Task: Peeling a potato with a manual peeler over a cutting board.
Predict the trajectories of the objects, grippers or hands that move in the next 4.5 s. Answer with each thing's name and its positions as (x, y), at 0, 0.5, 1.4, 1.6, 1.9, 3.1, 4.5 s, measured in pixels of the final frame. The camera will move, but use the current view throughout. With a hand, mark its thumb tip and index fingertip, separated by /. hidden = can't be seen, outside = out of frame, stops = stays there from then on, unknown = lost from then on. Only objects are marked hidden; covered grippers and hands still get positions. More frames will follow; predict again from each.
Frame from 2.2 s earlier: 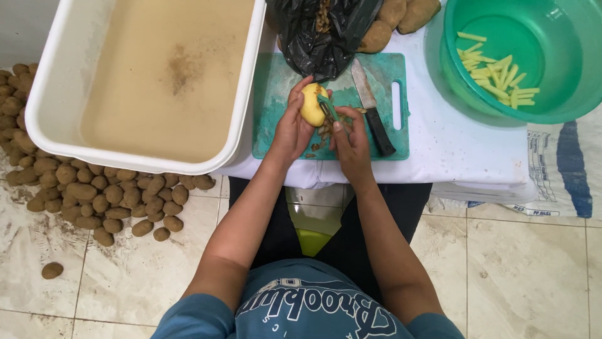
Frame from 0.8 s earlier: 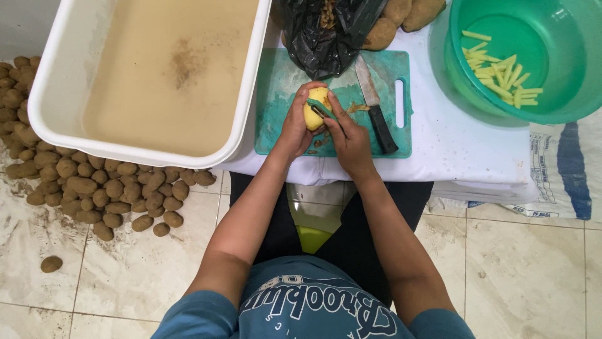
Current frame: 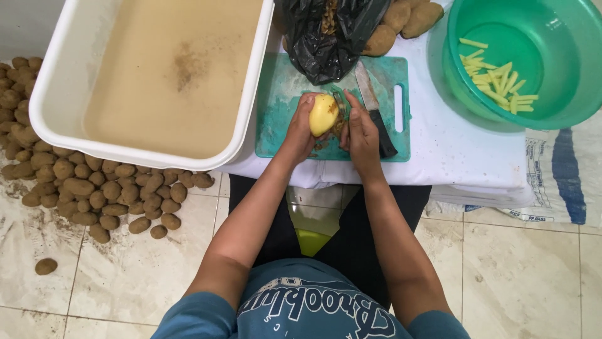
green vegetable peeler: (343, 110) (329, 111) (329, 106) (328, 107) (328, 109) (340, 110) (377, 101)
left hand: (311, 96)/(324, 95) (308, 92)/(323, 92) (307, 93)/(322, 94) (306, 93)/(321, 95) (308, 95)/(322, 98) (317, 103)/(328, 107) (316, 105)/(333, 93)
right hand: (356, 112)/(346, 92) (338, 117)/(337, 96) (336, 117)/(335, 93) (336, 117)/(334, 92) (336, 117)/(334, 92) (347, 114)/(340, 103) (358, 109)/(357, 107)

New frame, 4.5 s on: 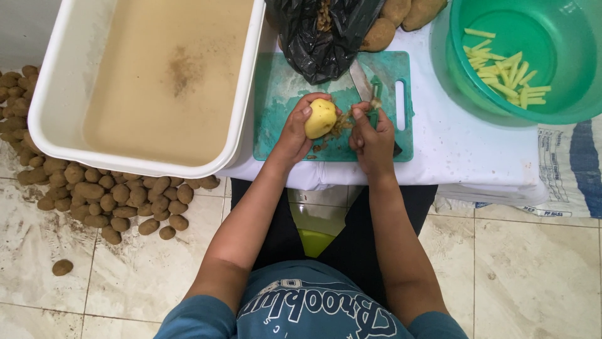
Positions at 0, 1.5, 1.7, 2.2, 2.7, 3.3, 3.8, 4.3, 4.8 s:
peeled yellow potato: (320, 119) (307, 107) (308, 109) (309, 109) (316, 121) (317, 123) (320, 127) (317, 122) (313, 112)
green vegetable peeler: (375, 101) (350, 105) (349, 102) (354, 105) (350, 101) (368, 96) (373, 97) (364, 97) (348, 104)
left hand: (311, 107)/(329, 93) (291, 91)/(313, 84) (294, 91)/(312, 85) (295, 93)/(313, 85) (310, 111)/(334, 99) (310, 115)/(334, 102) (318, 118)/(341, 107) (311, 110)/(334, 102) (301, 94)/(315, 83)
right hand: (355, 109)/(355, 107) (343, 117)/(354, 102) (354, 110)/(352, 101) (344, 114)/(343, 108) (339, 122)/(349, 102) (356, 114)/(364, 101) (357, 110)/(372, 99) (348, 112)/(362, 100) (355, 113)/(353, 104)

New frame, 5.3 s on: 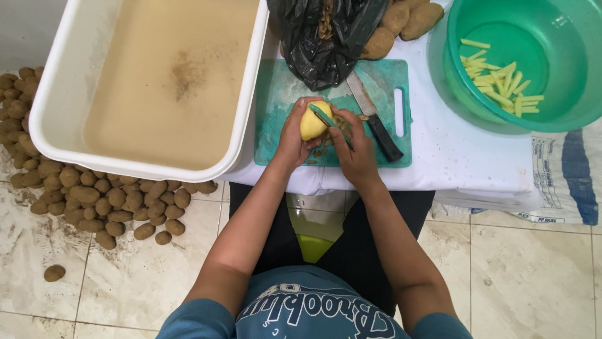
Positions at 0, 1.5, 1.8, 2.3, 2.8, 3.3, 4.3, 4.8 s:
peeled yellow potato: (315, 120) (319, 126) (320, 128) (325, 132) (321, 123) (321, 128) (318, 117) (318, 117)
green vegetable peeler: (327, 121) (328, 123) (330, 125) (340, 119) (329, 120) (331, 118) (334, 118) (346, 112)
left hand: (304, 100)/(320, 98) (321, 102)/(331, 107) (322, 104)/(332, 108) (323, 109)/(333, 114) (314, 102)/(334, 101) (315, 106)/(333, 101) (302, 100)/(321, 92) (302, 100)/(320, 93)
right hand: (335, 126)/(335, 109) (337, 132)/(332, 108) (339, 132)/(333, 111) (349, 124)/(343, 109) (341, 131)/(336, 109) (340, 128)/(334, 108) (340, 128)/(335, 107) (351, 122)/(350, 104)

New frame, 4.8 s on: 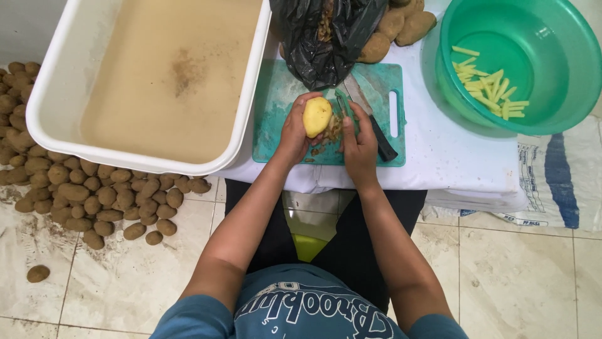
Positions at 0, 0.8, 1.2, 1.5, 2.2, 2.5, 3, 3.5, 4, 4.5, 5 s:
peeled yellow potato: (317, 116) (327, 126) (328, 127) (329, 128) (333, 129) (331, 127) (334, 129) (332, 127) (332, 127) (328, 126) (324, 123)
left hand: (302, 99)/(320, 93) (318, 109)/(335, 102) (319, 110)/(336, 103) (320, 110)/(338, 104) (324, 114)/(338, 105) (321, 111)/(336, 103) (328, 116)/(340, 108) (321, 112)/(336, 104) (323, 113)/(337, 105) (317, 110)/(335, 104) (309, 106)/(327, 99)
right hand: (350, 120)/(349, 103) (339, 123)/(360, 105) (338, 123)/(356, 106) (341, 124)/(352, 114) (348, 129)/(353, 114) (345, 124)/(353, 113) (346, 126)/(354, 117) (344, 125)/(351, 115) (346, 126)/(351, 121) (341, 123)/(343, 120) (345, 123)/(341, 124)

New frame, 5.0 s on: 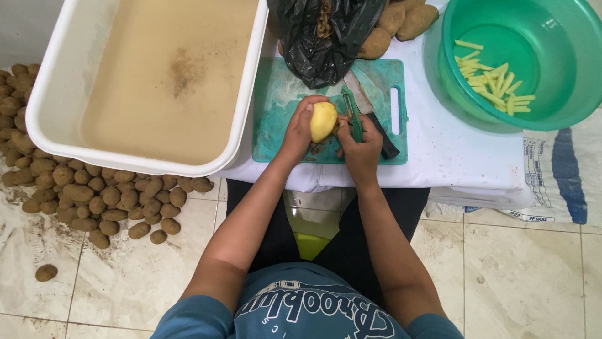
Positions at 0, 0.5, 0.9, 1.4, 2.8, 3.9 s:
peeled yellow potato: (323, 121) (308, 119) (318, 125) stops
green vegetable peeler: (353, 114) (349, 112) (346, 110) (342, 115) (353, 108) (354, 100)
left hand: (308, 105)/(326, 97) (297, 101)/(316, 99) (315, 114)/(329, 98) (312, 113)/(326, 99) (313, 113)/(326, 98) (321, 127)/(333, 101)
right hand: (344, 122)/(340, 122) (345, 123)/(343, 122) (333, 118)/(343, 111) (337, 119)/(335, 112) (347, 114)/(343, 110) (353, 120)/(355, 105)

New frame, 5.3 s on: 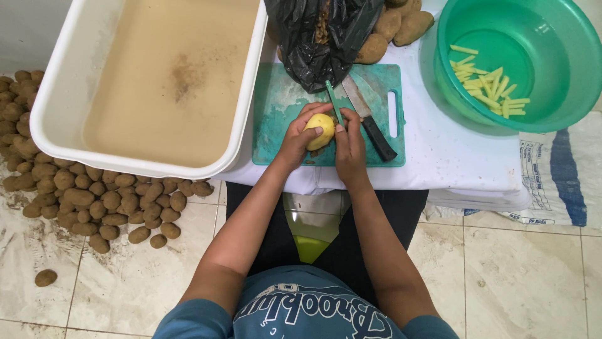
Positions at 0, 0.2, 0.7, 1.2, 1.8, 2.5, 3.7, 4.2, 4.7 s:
peeled yellow potato: (320, 131) (320, 131) (319, 131) (319, 131) (322, 134) (320, 133) (296, 139) (284, 139) (279, 130)
green vegetable peeler: (336, 105) (340, 102) (337, 104) (336, 103) (346, 100) (354, 105) (360, 110) stops
left hand: (323, 131)/(332, 105) (325, 132)/(332, 105) (324, 130)/(333, 103) (324, 130)/(331, 104) (327, 135)/(335, 105) (325, 133)/(333, 104) (300, 126)/(304, 109) (285, 130)/(294, 110) (273, 117)/(286, 106)
right hand: (342, 124)/(340, 108) (344, 123)/(343, 106) (346, 123)/(342, 108) (343, 125)/(340, 109) (352, 123)/(348, 109) (364, 119)/(355, 109) (352, 122)/(360, 113) stops

